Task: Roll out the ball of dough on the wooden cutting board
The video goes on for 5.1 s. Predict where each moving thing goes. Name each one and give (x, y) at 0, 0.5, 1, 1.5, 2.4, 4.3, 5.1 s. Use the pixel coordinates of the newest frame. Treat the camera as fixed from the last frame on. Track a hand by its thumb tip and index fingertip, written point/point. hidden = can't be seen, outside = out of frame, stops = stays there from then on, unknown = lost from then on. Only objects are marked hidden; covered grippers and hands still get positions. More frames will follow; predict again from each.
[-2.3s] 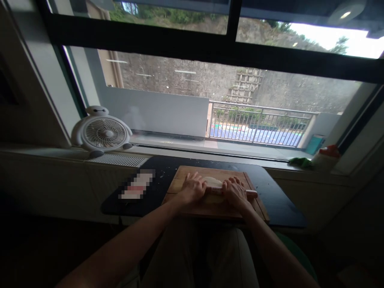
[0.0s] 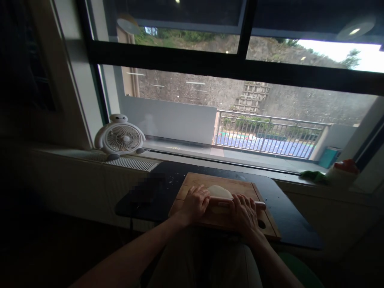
left hand: (208, 197)/(212, 194) (173, 181)/(172, 174) (214, 184)/(214, 178) (218, 183)/(216, 187) (219, 188)/(217, 187) (223, 184)/(219, 183) (226, 180)/(219, 184)
right hand: (232, 201)/(231, 195) (231, 198)/(229, 194) (228, 197)/(226, 195) (242, 203)/(241, 198) (250, 221)/(249, 209) (249, 198)/(247, 203) (247, 190)/(246, 195)

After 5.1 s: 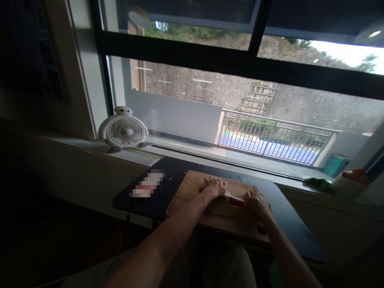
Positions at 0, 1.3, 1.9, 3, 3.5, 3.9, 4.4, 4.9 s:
wooden rolling pin: (235, 201) (208, 194) (206, 191) (209, 192) (205, 187) (208, 188) (210, 191) (207, 188)
pale round dough: (223, 203) (215, 200) (213, 200) (217, 200) (214, 200) (217, 199) stops
left hand: (228, 181)/(221, 185) (202, 201)/(203, 194) (197, 197)/(198, 190) (195, 197)/(198, 187) stops
right hand: (249, 194)/(247, 199) (210, 183)/(206, 182) (209, 181)/(207, 182) (216, 182)/(215, 181) (205, 173)/(207, 170) (213, 178)/(214, 176) (218, 181)/(217, 180) (210, 175)/(211, 176)

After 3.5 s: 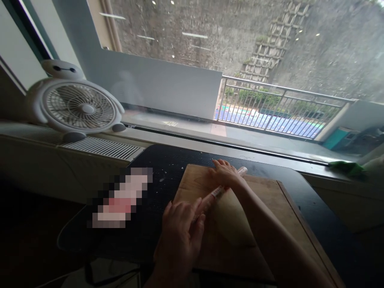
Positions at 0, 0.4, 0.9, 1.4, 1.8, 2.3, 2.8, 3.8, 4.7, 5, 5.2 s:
wooden rolling pin: (215, 194) (220, 198) (225, 203) (218, 197) (219, 197) (224, 200) (221, 199) (224, 194) (238, 193) (236, 188) (238, 187)
left hand: (201, 219)/(203, 202) (203, 220)/(206, 203) (203, 221)/(207, 204) (201, 218)/(204, 202) (202, 217)/(202, 200) (204, 220)/(205, 202) (203, 220)/(204, 204) (209, 199)/(211, 189) (229, 179)/(226, 176) (229, 176)/(225, 174) (230, 176)/(228, 172)
right hand: (212, 169)/(214, 162) (225, 178)/(224, 171) (234, 184)/(230, 179) (220, 172)/(220, 171) (224, 172)/(223, 171) (236, 181)/(231, 179) (226, 172)/(224, 171) (243, 181)/(239, 185) (256, 200)/(253, 189) (254, 187)/(251, 182) (254, 190)/(251, 185)

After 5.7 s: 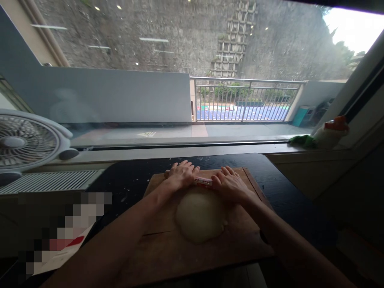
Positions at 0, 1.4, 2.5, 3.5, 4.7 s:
wooden rolling pin: (204, 181) (210, 184) (193, 184) (213, 179) (197, 190)
left hand: (197, 171)/(197, 171) (203, 173)/(203, 173) (183, 178)/(181, 175) (204, 171)/(198, 175) (181, 185)/(180, 185)
right hand: (215, 181)/(216, 177) (226, 192)/(223, 190) (209, 183)/(207, 181) (228, 188)/(226, 186) (218, 202)/(218, 205)

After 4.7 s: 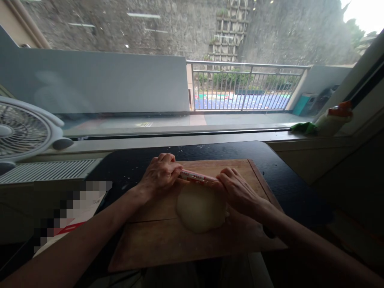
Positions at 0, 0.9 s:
wooden rolling pin: (198, 178) (183, 200)
left hand: (182, 173)/(180, 173) (173, 216)/(168, 209)
right hand: (220, 188)/(220, 191) (208, 175)/(203, 169)

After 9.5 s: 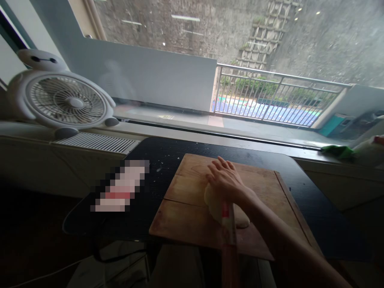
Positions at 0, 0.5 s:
wooden rolling pin: (228, 222) (220, 219)
right hand: (208, 174)/(208, 169) (196, 169)/(199, 168)

